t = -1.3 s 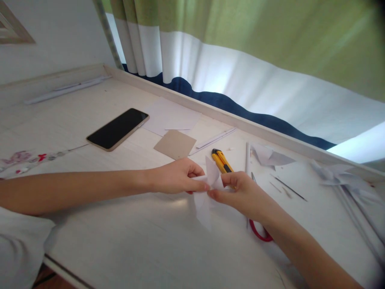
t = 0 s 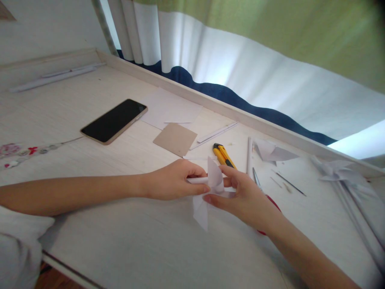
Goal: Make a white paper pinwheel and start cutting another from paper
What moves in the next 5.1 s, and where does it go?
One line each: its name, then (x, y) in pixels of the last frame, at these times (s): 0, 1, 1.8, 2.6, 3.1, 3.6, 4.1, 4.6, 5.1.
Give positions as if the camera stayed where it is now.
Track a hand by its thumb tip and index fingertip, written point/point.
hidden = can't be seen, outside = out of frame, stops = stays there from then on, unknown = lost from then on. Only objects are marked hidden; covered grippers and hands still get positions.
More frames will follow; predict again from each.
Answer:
white paper pinwheel: (209, 188) (208, 188) (209, 171) (208, 177) (209, 176) (209, 175) (210, 181) (212, 186) (210, 184)
left hand: (210, 190)/(204, 195) (208, 191)/(202, 190) (207, 170)/(206, 170) (208, 178)/(207, 178) (208, 177)/(207, 176) (208, 174)/(204, 176) (210, 179)/(209, 178) (210, 187)/(209, 189) (208, 187)/(207, 183)
right hand: (207, 197)/(206, 180) (203, 197)/(205, 178) (201, 214)/(199, 217) (210, 200)/(204, 205) (202, 204)/(199, 204) (203, 201)/(200, 196) (210, 192)/(212, 179) (204, 199)/(208, 197) (205, 197)/(210, 200)

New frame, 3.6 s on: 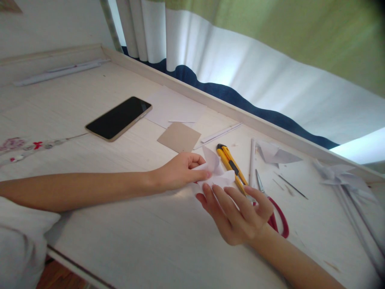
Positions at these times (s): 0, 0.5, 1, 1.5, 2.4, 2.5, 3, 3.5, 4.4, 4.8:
white paper pinwheel: (214, 175) (216, 181) (217, 187) (215, 184) (214, 184) (215, 184) (214, 184) (213, 187) (215, 168) (220, 175)
left hand: (213, 174)/(210, 176) (216, 180)/(214, 178) (215, 188)/(214, 189) (214, 187)/(212, 183) (213, 186)/(213, 181) (212, 186)/(212, 181) (212, 186)/(213, 181) (213, 190)/(217, 178) (218, 171)/(220, 168) (220, 181)/(219, 176)
right hand: (208, 201)/(205, 196) (216, 192)/(217, 179) (209, 199)/(212, 197) (209, 197)/(214, 200) unknown

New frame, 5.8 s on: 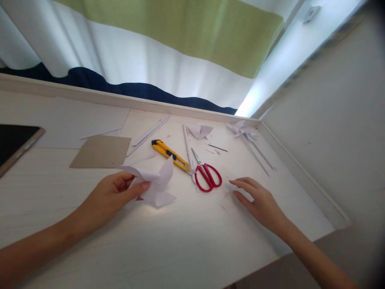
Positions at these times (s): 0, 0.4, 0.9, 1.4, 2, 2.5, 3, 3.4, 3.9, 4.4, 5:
white paper pinwheel: (153, 184) (151, 190) (148, 192) (150, 194) stops
small thin wooden pin: (225, 210) (210, 193) (132, 198) (136, 196) hidden hidden hidden hidden hidden hidden hidden
left hand: (151, 186)/(152, 185) (152, 191)/(156, 188) (148, 194)/(153, 193) (149, 195)/(152, 196) (149, 196)/(148, 202) (147, 196)/(145, 205) (147, 197)/(150, 203) (147, 196)/(148, 204) (146, 199)/(151, 203) stops
right hand: (236, 192)/(228, 183) (222, 200)/(216, 196) (165, 212)/(150, 199) (166, 213)/(154, 200) (165, 212)/(154, 200) (164, 213)/(153, 201) (159, 214)/(150, 206) (162, 210)/(148, 204) (160, 206)/(152, 201) (158, 205)/(152, 202) (162, 204)/(149, 202)

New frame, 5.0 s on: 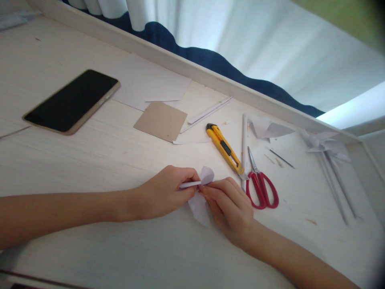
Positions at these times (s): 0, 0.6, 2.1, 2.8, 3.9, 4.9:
right hand: (209, 199)/(199, 192) (204, 198)/(200, 194) (211, 201)/(202, 194) (214, 198)/(203, 189) (207, 192)/(202, 192) (221, 192)/(220, 188)

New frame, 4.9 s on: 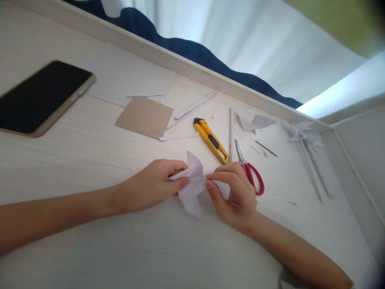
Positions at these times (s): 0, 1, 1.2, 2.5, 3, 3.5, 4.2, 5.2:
small thin wooden pin: (204, 178) (196, 181) (195, 182) hidden hidden hidden hidden hidden
left hand: (189, 179)/(184, 186) (190, 183)/(185, 189) (190, 181)/(185, 188) (186, 184)/(186, 195) (185, 184)/(184, 194) (184, 184)/(185, 195) (184, 184)/(185, 195) (184, 183)/(188, 195)
right hand: (209, 185)/(207, 181) (202, 187)/(198, 182) (203, 187)/(199, 183) (196, 194)/(192, 188) (195, 197)/(190, 187) (198, 199)/(189, 187) (195, 196)/(188, 190) (201, 195)/(191, 187)

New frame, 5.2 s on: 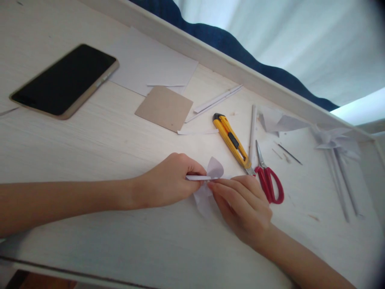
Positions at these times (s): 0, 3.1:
left hand: (201, 181)/(203, 193) (207, 185)/(216, 186)
right hand: (217, 195)/(208, 186) (218, 203)/(211, 198)

